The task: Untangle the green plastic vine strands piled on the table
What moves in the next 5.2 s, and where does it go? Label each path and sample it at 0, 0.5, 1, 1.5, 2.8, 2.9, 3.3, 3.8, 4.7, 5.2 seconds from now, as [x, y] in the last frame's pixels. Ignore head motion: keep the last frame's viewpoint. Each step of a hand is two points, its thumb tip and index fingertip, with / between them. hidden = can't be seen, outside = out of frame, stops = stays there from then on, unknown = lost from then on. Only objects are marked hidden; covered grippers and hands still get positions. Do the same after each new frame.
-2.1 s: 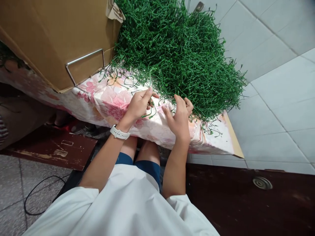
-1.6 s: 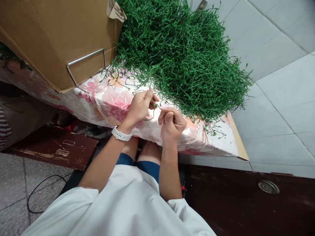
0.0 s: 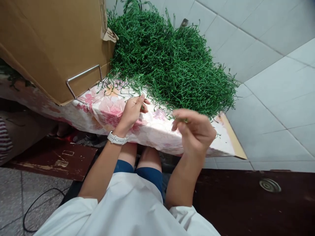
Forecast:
small bunch of green plastic vine strands: [143, 104] [224, 7] hidden hidden hidden hidden hidden hidden hidden hidden
tangled clump of green plastic vine strands: hidden hidden hidden hidden hidden hidden [149, 21] [155, 13] outside outside
right hand: [175, 127]/[177, 117] [170, 121]/[167, 120] [169, 119]/[167, 120] [169, 119]/[166, 122] [168, 121]/[166, 124] stops

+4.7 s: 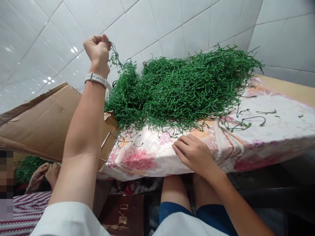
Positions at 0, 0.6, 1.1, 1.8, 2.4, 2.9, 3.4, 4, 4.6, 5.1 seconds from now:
tangled clump of green plastic vine strands: [116, 60] [108, 37] [96, 5] [143, 111] [145, 131] [144, 145] [144, 144] [155, 147] [158, 149] [158, 151]
right hand: [174, 145]/[176, 149] [175, 145]/[177, 149] [173, 146]/[175, 147] [165, 135]/[165, 132] [157, 128]/[157, 129] [138, 144]/[143, 133] [155, 147]/[155, 139] [157, 149]/[158, 134] [161, 145]/[159, 136] [159, 148]/[160, 143]

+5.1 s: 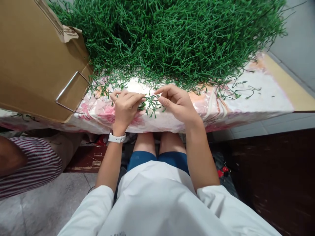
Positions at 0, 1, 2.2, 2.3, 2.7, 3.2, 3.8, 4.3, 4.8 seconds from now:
tangled clump of green plastic vine strands: [150, 105] [144, 102] [144, 104] [143, 103] [144, 103] [141, 104] [147, 106] [142, 103] [145, 102]
single green plastic vine strand: hidden hidden hidden hidden hidden [145, 99] [152, 105] [233, 67] hidden
left hand: [145, 98]/[146, 98] [138, 95]/[141, 97] [135, 98]/[142, 100] [136, 97]/[143, 99] [137, 97]/[143, 99] [137, 97]/[143, 99] [138, 101]/[147, 103] [135, 96]/[140, 100] [140, 96]/[143, 98]
right hand: [158, 98]/[155, 96] [207, 46]/[204, 48] [260, 32]/[224, 61] [213, 45]/[195, 59] [157, 89]/[153, 86] [141, 101]/[149, 110] [163, 101]/[167, 116] [240, 92]/[216, 102] [192, 85]/[195, 82]

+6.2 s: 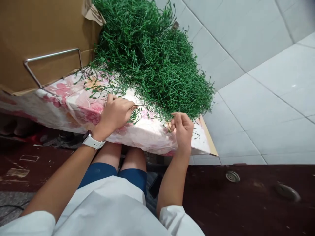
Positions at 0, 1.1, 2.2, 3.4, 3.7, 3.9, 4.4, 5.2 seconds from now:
tangled clump of green plastic vine strands: [136, 114] [135, 117] [131, 111] [133, 115] [127, 112] [126, 112] [145, 107] [143, 111]
left hand: [134, 106]/[132, 111] [132, 109]/[134, 112] [128, 103]/[127, 109] [138, 106]/[137, 104] [130, 100]/[135, 96] [124, 91]/[137, 91] [142, 97]/[145, 102] [147, 115]/[138, 112]
right hand: [177, 114]/[172, 119] [144, 120]/[142, 129] [175, 111]/[170, 109] [179, 114]/[181, 110] [134, 113]/[134, 108] [139, 112]/[135, 114] [153, 111]/[153, 114] [150, 115]/[153, 104]

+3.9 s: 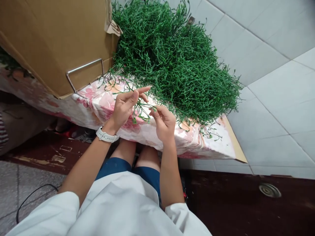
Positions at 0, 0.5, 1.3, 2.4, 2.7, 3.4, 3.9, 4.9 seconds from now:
tangled clump of green plastic vine strands: [140, 109] [158, 105] [157, 109] [159, 116] [146, 108] [147, 105] [151, 112] [141, 107]
left hand: [139, 90]/[150, 90] [156, 95]/[159, 100] [160, 113]/[152, 111] [158, 110]/[154, 113] [147, 105]/[145, 108] [154, 106]/[150, 108] [152, 107]/[148, 111] [148, 100]/[145, 103]
right hand: [153, 110]/[149, 112] [166, 109]/[167, 112] [163, 113]/[166, 102] [173, 107]/[168, 115] [205, 108]/[208, 116] [151, 109]/[152, 104] [160, 102]/[165, 108] [180, 108]/[180, 107]

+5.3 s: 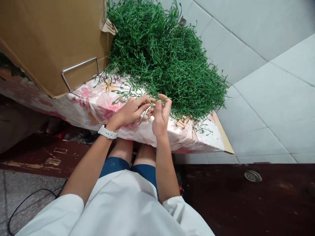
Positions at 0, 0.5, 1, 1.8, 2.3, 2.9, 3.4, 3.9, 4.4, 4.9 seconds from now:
tangled clump of green plastic vine strands: [148, 108] [150, 112] [140, 106] [148, 110] [149, 112] [140, 107] [156, 112] [160, 121] [132, 124] [139, 127]
left hand: [151, 105]/[148, 109] [149, 114]/[147, 117] [146, 99]/[143, 102] [154, 108]/[151, 109] [155, 108]/[148, 111] [148, 94]/[140, 99] [165, 112]/[154, 114] [169, 119]/[157, 124] [126, 111]/[109, 116] [135, 113]/[130, 117]
right hand: [161, 101]/[160, 98] [183, 109]/[171, 113] unknown

